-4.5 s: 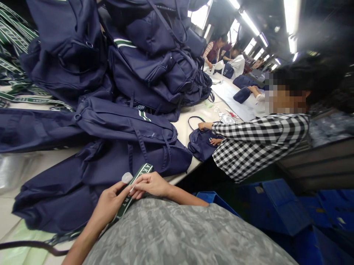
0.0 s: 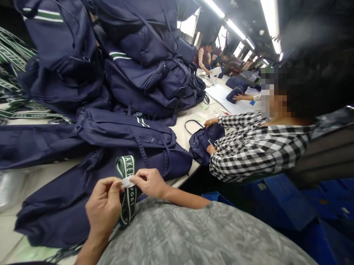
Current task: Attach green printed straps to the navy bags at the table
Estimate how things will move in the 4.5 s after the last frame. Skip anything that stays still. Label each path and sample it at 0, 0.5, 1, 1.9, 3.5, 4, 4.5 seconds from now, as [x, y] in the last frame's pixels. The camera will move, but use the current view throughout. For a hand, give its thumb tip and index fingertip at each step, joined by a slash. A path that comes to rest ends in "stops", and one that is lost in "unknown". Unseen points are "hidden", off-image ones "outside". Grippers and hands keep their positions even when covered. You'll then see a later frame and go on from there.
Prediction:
green printed strap: [128, 190] [126, 188] [132, 184] [130, 179] [176, 128] [172, 128] hidden
right hand: [131, 178]/[135, 185] [127, 180]/[131, 186] [130, 174]/[135, 180] [131, 173]/[136, 180] [174, 127]/[175, 124] [174, 131]/[174, 130] [171, 137]/[169, 135]

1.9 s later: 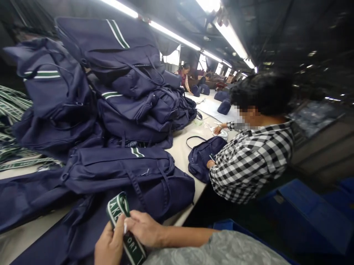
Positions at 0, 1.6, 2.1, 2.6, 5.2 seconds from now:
green printed strap: [124, 228] [173, 150] [170, 150] hidden [177, 160]
navy bag with green and white stripes: [121, 168] [121, 168] [121, 168] [121, 168] [86, 219]
right hand: [124, 222]/[131, 229] [171, 150]/[172, 148] [172, 154]/[172, 152] [170, 163]/[167, 160] [104, 205]/[108, 197]

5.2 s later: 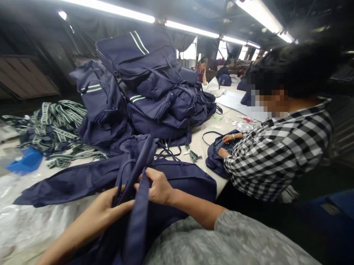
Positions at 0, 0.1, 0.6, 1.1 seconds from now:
navy bag with green and white stripes: [123, 199] [125, 205] [136, 202] [149, 193]
left hand: [134, 198]/[130, 189] [140, 198]/[139, 190] [148, 196]/[139, 194] [165, 183]/[157, 177]
right hand: [134, 190]/[137, 184] [136, 189]/[140, 184] [147, 183]/[148, 176] [173, 150]/[169, 150]

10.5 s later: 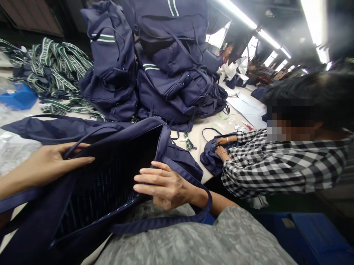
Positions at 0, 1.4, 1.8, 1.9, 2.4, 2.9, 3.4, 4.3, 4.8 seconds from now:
navy bag with green and white stripes: [102, 188] [144, 143] [138, 137] [128, 140] [143, 156] [163, 154] [157, 153] [150, 152] [152, 153]
right hand: [155, 192]/[138, 191] [156, 122]/[158, 123] [167, 113]/[164, 110] [168, 117]/[165, 110] [178, 130]/[176, 118] [188, 135]/[188, 130] [169, 144]/[171, 133] [147, 142]/[151, 122] [151, 134]/[147, 132]

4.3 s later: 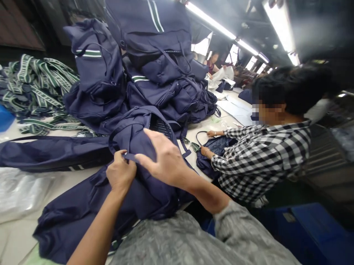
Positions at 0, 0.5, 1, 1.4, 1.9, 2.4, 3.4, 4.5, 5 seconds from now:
navy bag with green and white stripes: [147, 166] [149, 166] [151, 152] [141, 155] [141, 156] [146, 170] [146, 170] [144, 170] [142, 170]
left hand: [129, 159]/[124, 152] [124, 164]/[114, 155] [134, 166]/[135, 168] [130, 173]/[133, 160] [132, 170]/[128, 158] [124, 163]/[126, 161] [122, 163]/[125, 157] [124, 164]/[124, 165] [122, 165]/[122, 167]
right hand: [142, 160]/[145, 138] [145, 147]/[142, 145] unknown

